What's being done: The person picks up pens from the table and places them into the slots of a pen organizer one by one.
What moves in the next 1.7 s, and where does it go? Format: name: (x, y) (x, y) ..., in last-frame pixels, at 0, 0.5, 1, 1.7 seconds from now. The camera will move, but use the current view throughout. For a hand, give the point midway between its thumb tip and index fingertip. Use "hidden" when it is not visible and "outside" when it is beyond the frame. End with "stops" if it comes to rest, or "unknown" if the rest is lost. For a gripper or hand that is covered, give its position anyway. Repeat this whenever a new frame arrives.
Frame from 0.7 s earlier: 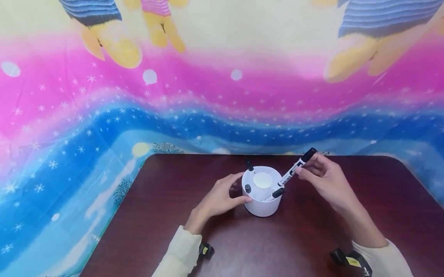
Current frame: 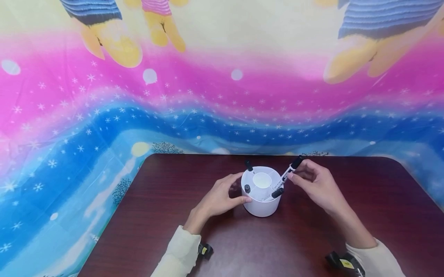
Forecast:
white marker with black cap: (287, 174) (283, 178) (282, 181) (275, 186)

